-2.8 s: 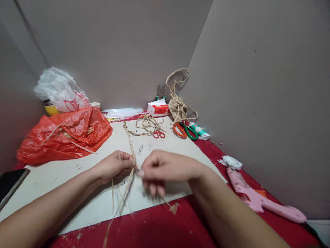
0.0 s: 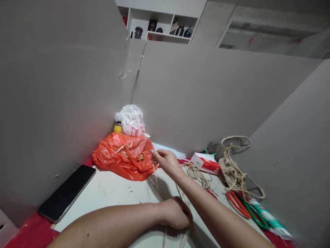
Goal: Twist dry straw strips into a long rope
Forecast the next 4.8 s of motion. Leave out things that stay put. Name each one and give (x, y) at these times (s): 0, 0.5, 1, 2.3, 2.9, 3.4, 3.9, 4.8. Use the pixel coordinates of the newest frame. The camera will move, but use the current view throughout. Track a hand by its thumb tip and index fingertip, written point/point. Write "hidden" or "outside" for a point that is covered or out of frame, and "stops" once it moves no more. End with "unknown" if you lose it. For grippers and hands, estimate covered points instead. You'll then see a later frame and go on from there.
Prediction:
braided straw rope: (180, 193) hidden hidden (194, 199) (194, 198) stops
thin curved straw strip: (119, 149) (117, 151) (139, 147) outside hidden hidden hidden hidden
right hand: (150, 152)/(152, 160) (123, 153)/(118, 148) (138, 144)/(140, 145) (205, 225)/(207, 229) (199, 223)/(203, 228) (216, 217)/(209, 209) (198, 221)/(201, 231) (197, 215)/(203, 228)

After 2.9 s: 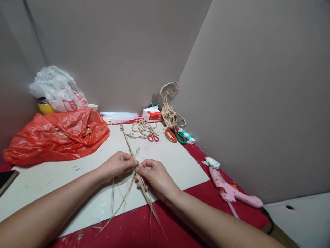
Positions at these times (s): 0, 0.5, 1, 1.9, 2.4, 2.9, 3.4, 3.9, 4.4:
left hand: (138, 163)/(131, 169) (139, 161)/(135, 168) (137, 163)/(131, 170) (133, 165)/(133, 173) (140, 171)/(140, 170) (139, 163)/(140, 168) (140, 162)/(138, 169) (141, 163)/(135, 169) (138, 164)/(135, 171)
right hand: (135, 167)/(140, 169) (145, 156)/(143, 152) (137, 166)/(138, 172) (135, 162)/(138, 169) (134, 164)/(140, 170) (137, 162)/(139, 168) (139, 164)/(141, 170) (139, 167)/(143, 175) (139, 173)/(137, 181)

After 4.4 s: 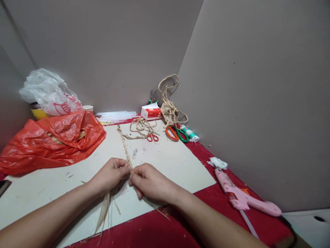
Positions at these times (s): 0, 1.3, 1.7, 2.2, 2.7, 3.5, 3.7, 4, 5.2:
left hand: (132, 170)/(129, 177) (132, 177)/(131, 180) (136, 193)/(136, 185) (130, 175)/(129, 180) (132, 172)/(126, 180) (130, 175)/(126, 179) (131, 174)/(127, 178) (131, 172)/(127, 178) (75, 139)/(74, 142)
right hand: (134, 179)/(131, 189) (130, 172)/(129, 179) (127, 179)/(132, 182) (128, 180)/(131, 184) (132, 178)/(133, 186) (132, 198)/(139, 207) (133, 168)/(137, 177) (125, 171)/(129, 180) (131, 174)/(138, 179)

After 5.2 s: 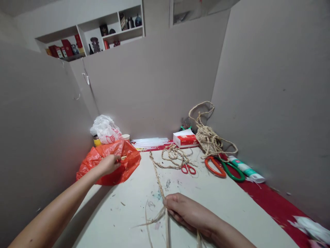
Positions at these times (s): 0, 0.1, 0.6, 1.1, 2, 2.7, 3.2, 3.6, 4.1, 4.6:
wide dry husk: hidden hidden hidden hidden hidden (124, 192) (157, 218) (131, 195) (133, 210) (151, 239)
left hand: (120, 162)/(119, 164) (119, 145)/(119, 147) (118, 152)/(116, 157) (113, 163)/(116, 166) unknown
right hand: (165, 205)/(173, 213) (165, 205)/(174, 213) (166, 203)/(174, 212) (165, 203)/(174, 212) (165, 202)/(175, 212) (165, 201)/(174, 213) (166, 200)/(170, 213) (166, 201)/(170, 213) (165, 202)/(169, 214) (163, 200)/(162, 210)

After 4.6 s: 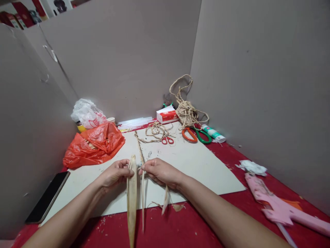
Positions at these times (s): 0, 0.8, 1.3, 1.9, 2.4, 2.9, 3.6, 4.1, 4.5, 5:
wide dry husk: (132, 198) (133, 200) (42, 181) (87, 170) stops
narrow husk strip: hidden hidden (132, 200) (136, 197) (133, 195) (109, 196) (109, 195) (109, 196) hidden hidden
left hand: (135, 173)/(134, 168) (145, 171)/(141, 172) (69, 127)/(69, 128) (141, 167)/(138, 170) (136, 163)/(133, 166) (143, 168)/(140, 172) (144, 170)/(142, 171) (143, 165)/(141, 172) (139, 168)/(140, 174) (139, 169)/(139, 175)
right hand: (142, 167)/(141, 175) (142, 170)/(147, 175) (144, 173)/(143, 177) (140, 171)/(146, 177) (140, 168)/(140, 175) (140, 167)/(144, 176) (141, 167)/(144, 177) (142, 165)/(145, 175) (140, 168)/(146, 175) (141, 172)/(146, 178)

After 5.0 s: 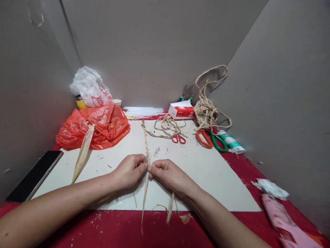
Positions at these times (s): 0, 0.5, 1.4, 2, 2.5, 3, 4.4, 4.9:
narrow husk strip: hidden hidden hidden (130, 200) (134, 197) (130, 202) (142, 202) (143, 204)
left hand: (147, 165)/(146, 172) (143, 168)/(146, 173) (145, 165)/(146, 169) (146, 169)/(147, 176) (153, 170)/(149, 176) (147, 173)/(146, 179) (152, 167)/(148, 174) (147, 174)/(151, 181)
right hand: (148, 169)/(152, 177) (146, 169)/(154, 175) (145, 168)/(150, 173) (150, 174)/(151, 179) (152, 173)/(154, 181) (150, 178)/(155, 190) (149, 167)/(156, 178) (150, 170)/(154, 179)

